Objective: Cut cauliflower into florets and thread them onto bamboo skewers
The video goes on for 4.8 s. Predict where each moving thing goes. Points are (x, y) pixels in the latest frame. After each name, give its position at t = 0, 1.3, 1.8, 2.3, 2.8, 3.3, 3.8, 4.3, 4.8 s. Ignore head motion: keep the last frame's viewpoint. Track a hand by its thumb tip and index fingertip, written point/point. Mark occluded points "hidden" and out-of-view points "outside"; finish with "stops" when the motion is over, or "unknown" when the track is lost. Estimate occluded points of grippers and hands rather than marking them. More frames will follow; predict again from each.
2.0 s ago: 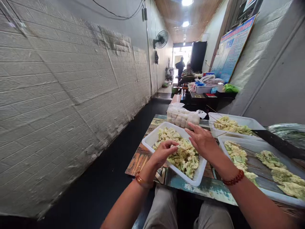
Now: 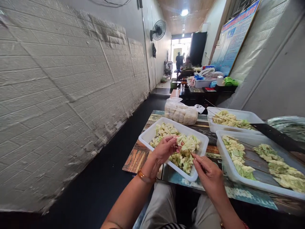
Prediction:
bamboo skewer: (192, 154) (190, 153) (188, 156) (187, 157) (188, 155) (186, 154) (186, 153) (185, 150) (210, 151)
cauliflower floret: (180, 141) (182, 143) (176, 143) (175, 144) (177, 142) (177, 143) (180, 143) (182, 143) (211, 141)
left hand: (177, 139)/(180, 139) (178, 141)/(180, 141) (178, 144)/(179, 142) (179, 144)/(178, 144) (177, 142)/(179, 140) (179, 142)/(178, 143) (179, 139)/(178, 141) (184, 142)/(181, 146) (177, 132)/(179, 131)
right hand: (195, 162)/(190, 155) (194, 162)/(188, 154) (190, 163)/(188, 158) (188, 163)/(187, 159) (188, 158)/(187, 157) (188, 158)/(185, 155) (188, 154)/(183, 156) (187, 151)/(182, 153) (211, 151)/(207, 149)

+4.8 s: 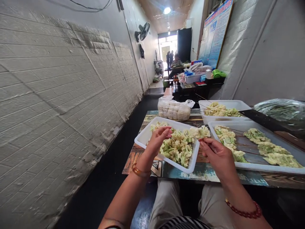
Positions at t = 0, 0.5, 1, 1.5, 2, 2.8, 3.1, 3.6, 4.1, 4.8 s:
bamboo skewer: (201, 142) (198, 154) (199, 152) (193, 152) (188, 147) (191, 156) (191, 162) (188, 160) stops
cauliflower floret: (201, 133) (194, 131) (195, 131) (186, 135) (182, 138) (182, 140) (180, 143) (178, 145) stops
cauliflower floret: hidden hidden (174, 131) (174, 137) (169, 135) stops
left hand: (169, 129)/(171, 129) (176, 134)/(179, 133) (176, 131)/(175, 135) (170, 128)/(172, 132) (170, 139)/(173, 131) (169, 133)/(171, 134) (170, 135)/(169, 134) (169, 134)/(169, 135) (170, 134)/(170, 135) (169, 133)/(168, 137)
right hand: (201, 142)/(199, 141) (194, 139)/(191, 141) (195, 139)/(192, 139) (188, 143)/(187, 145) (185, 146)/(183, 145) (184, 147)/(187, 144) (182, 149)/(183, 145) (178, 150)/(179, 151) stops

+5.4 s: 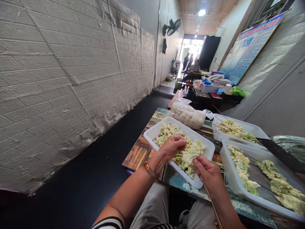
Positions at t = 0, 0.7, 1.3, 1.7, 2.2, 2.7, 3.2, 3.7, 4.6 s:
bamboo skewer: (201, 173) (200, 173) (200, 173) (200, 173) (200, 173) (199, 168) (198, 168) (195, 167) (215, 167)
cauliflower floret: (192, 155) (191, 155) (191, 155) (192, 155) (192, 154) (193, 151) (192, 150) (193, 152) (213, 151)
cauliflower floret: (189, 143) (188, 143) (188, 143) (188, 143) (188, 143) (191, 145) (190, 145) (191, 145) (214, 143)
left hand: (188, 142)/(184, 145) (186, 140)/(183, 143) (187, 141)/(184, 144) (188, 142)/(184, 143) (189, 142)/(184, 144) (188, 142)/(187, 146) (189, 143)/(187, 145) (188, 141)/(185, 145) (180, 129)/(185, 133)
right hand: (193, 159)/(191, 163) (193, 160)/(190, 161) (192, 159)/(191, 163) (192, 159)/(189, 161) (193, 159)/(189, 160) (192, 155)/(189, 157) (191, 157)/(189, 154) (191, 159)/(188, 159) (217, 162)/(207, 162)

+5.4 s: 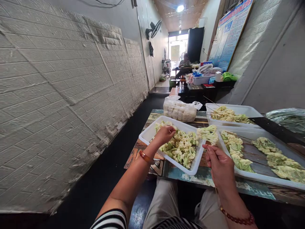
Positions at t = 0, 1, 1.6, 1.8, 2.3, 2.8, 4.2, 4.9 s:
bamboo skewer: (209, 153) (199, 150) (192, 151) (191, 150) (188, 150) (187, 150) stops
cauliflower floret: (209, 137) (196, 137) (189, 140) (187, 140) (186, 142) stops
cauliflower floret: (208, 131) (196, 131) (187, 134) (185, 134) (183, 136) (183, 137) stops
right hand: (207, 147)/(203, 147) (197, 145)/(192, 145) (190, 147)/(187, 149) (189, 148)/(186, 149) (186, 149)/(184, 151) (186, 149)/(184, 151) (184, 151)/(182, 153) (185, 151)/(182, 153)

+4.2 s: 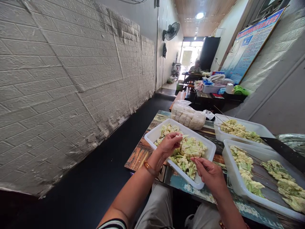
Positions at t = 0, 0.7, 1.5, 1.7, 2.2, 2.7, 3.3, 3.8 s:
left hand: (184, 137)/(182, 138) (185, 139)/(182, 139) (185, 140)/(182, 141) (185, 140)/(182, 142) (185, 139)/(183, 140) (184, 138)/(180, 141) (186, 139)/(181, 143) (178, 129)/(184, 134)

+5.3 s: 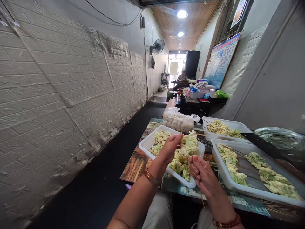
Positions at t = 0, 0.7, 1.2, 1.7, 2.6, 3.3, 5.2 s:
bamboo skewer: (193, 165) (198, 161) (251, 159) (263, 146) (258, 150) (253, 155) (253, 155)
cauliflower floret: (190, 149) (200, 149) (272, 152) (290, 153) (276, 154) (265, 159) (265, 159)
cauliflower floret: (190, 142) (203, 142) (282, 148) (304, 157) (285, 156) (273, 160) (273, 160)
cauliflower floret: (191, 135) (207, 136) (293, 145) outside (295, 159) (280, 162) (280, 162)
left hand: (183, 135)/(188, 140) (198, 137)/(192, 138) (250, 168)/(243, 167) (253, 147)/(249, 150) (250, 148)/(251, 148) (179, 144)/(180, 138) (185, 146)/(184, 144)
right hand: (194, 157)/(190, 162) (199, 159)/(194, 163) (258, 152)/(245, 155) outside outside (272, 184)/(262, 173) unknown

